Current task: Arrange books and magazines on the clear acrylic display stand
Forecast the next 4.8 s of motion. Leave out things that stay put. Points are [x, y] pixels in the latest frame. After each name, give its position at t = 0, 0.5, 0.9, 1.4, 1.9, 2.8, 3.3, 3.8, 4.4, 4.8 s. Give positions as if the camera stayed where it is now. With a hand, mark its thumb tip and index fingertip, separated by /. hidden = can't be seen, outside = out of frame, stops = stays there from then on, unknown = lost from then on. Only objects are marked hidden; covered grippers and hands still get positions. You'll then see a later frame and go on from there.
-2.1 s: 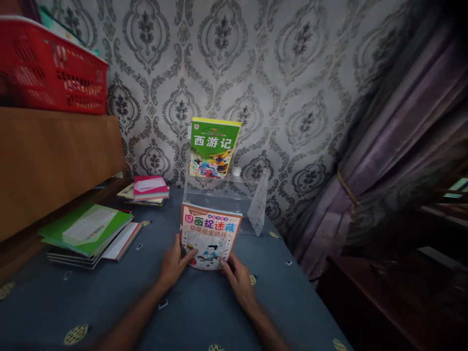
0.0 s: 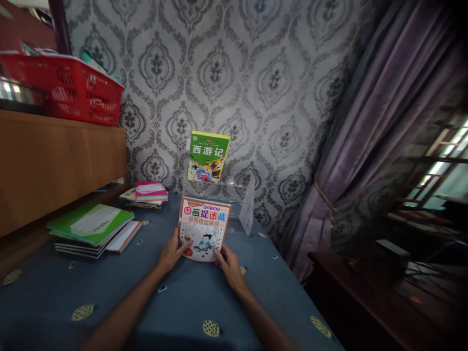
orange-bordered picture puzzle book: [203, 230] [201, 230] [200, 231] [202, 232] [201, 232] [212, 140] [210, 147] [206, 155] stops
left hand: [190, 239]/[185, 235] [189, 239]/[185, 234] [189, 239]/[183, 229] [186, 236]/[182, 230] [191, 234]/[186, 229] [199, 147]/[194, 144] [197, 151]/[193, 149] [193, 158]/[191, 159] [192, 162]/[190, 163] [193, 161]/[189, 157]
right hand: [214, 248]/[212, 252] [214, 248]/[211, 252] [215, 247]/[212, 251] [216, 247]/[214, 248] [216, 242]/[213, 242] [227, 158]/[228, 159] [224, 161]/[225, 163] [221, 168]/[220, 168] [221, 170]/[220, 169] [221, 169]/[224, 165]

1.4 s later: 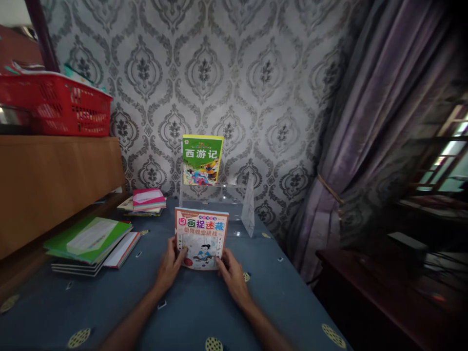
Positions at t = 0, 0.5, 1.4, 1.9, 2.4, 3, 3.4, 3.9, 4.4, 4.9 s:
orange-bordered picture puzzle book: [200, 240] [199, 240] [203, 144] [202, 150] [200, 159] [200, 162] stops
left hand: [184, 246]/[180, 240] [189, 244]/[184, 238] [190, 152]/[185, 149] [190, 156]/[186, 154] [186, 163]/[185, 164] [186, 167]/[185, 168] [187, 166]/[183, 162] [188, 166]/[186, 163] [191, 171]/[187, 165] [191, 171]/[185, 165]
right hand: [216, 256]/[214, 257] [215, 251]/[213, 250] [220, 161]/[221, 162] [218, 164]/[220, 166] [217, 170]/[215, 170] [217, 173]/[216, 171] [217, 172]/[220, 167] [216, 171]/[220, 167] [214, 176]/[219, 170] [215, 176]/[218, 172]

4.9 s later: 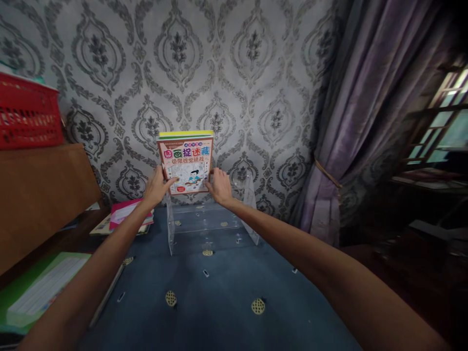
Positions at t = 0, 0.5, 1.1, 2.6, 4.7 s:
orange-bordered picture puzzle book: [186, 166] [189, 147] [189, 148] [188, 145] [188, 144]
left hand: [175, 178]/[167, 171] [172, 160]/[171, 158] [173, 160]/[171, 159] [175, 161]/[174, 159] [174, 166]/[171, 157]

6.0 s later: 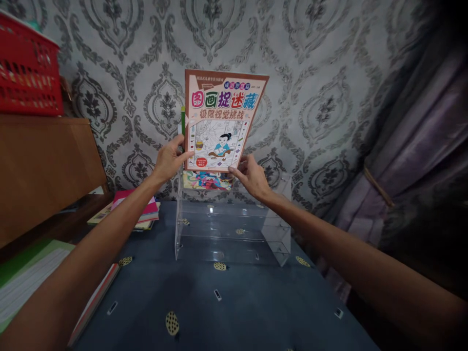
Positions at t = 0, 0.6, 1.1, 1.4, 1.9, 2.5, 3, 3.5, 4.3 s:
orange-bordered picture puzzle book: [221, 122] [216, 122] [218, 138] [215, 149] [211, 151] stops
left hand: [193, 153]/[192, 146] [192, 151]/[192, 142] [193, 160]/[191, 154] [194, 167]/[190, 165] [190, 160]/[179, 167] [190, 148]/[186, 147] [184, 141]/[187, 145] [178, 132]/[189, 140] [183, 137]/[188, 145]
right hand: [230, 167]/[237, 162] [230, 161]/[235, 157] [227, 167]/[233, 158] [230, 163]/[233, 159] [230, 162]/[233, 161] [232, 162]/[234, 159] [232, 158]/[231, 158] [231, 156]/[231, 154] [234, 147]/[230, 159]

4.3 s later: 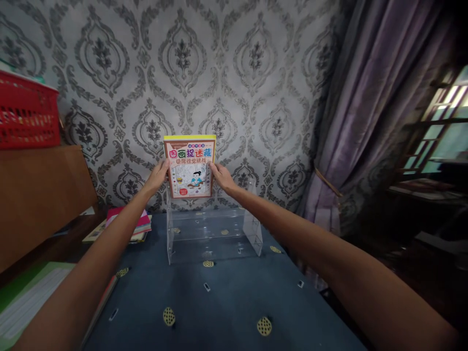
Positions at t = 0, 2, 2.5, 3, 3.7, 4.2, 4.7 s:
green book with white back panel: [33, 297] [33, 297] [33, 297] [33, 297] [33, 297] [33, 298] [44, 307]
right hand: [209, 163]/[208, 172] [258, 226]/[256, 219] unknown

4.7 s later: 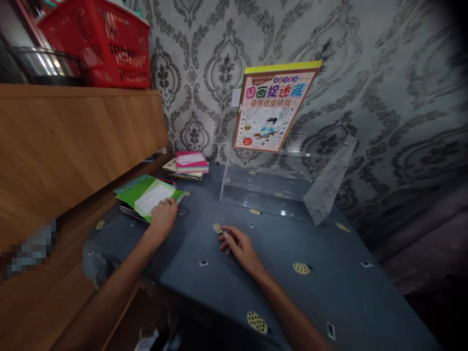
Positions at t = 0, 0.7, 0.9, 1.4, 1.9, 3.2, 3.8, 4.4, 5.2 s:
green book with white back panel: [150, 196] [212, 241] [212, 242] [243, 252] [236, 256] [238, 254] [238, 251] [237, 252] [254, 253]
left hand: [168, 209]/[172, 205] [245, 262]/[249, 252] [222, 234]/[225, 222] [220, 224]/[217, 222] [219, 226]/[220, 222] [229, 233]/[234, 224] [241, 271]/[249, 250] [240, 282]/[246, 260] [243, 233]/[230, 247]
right hand: [223, 232]/[218, 228] [242, 238]/[239, 225] [240, 237]/[238, 228] [263, 224]/[259, 217] [241, 226]/[242, 215] [248, 256]/[247, 234] [245, 275]/[247, 242] [262, 301]/[258, 261] [303, 257]/[296, 252]

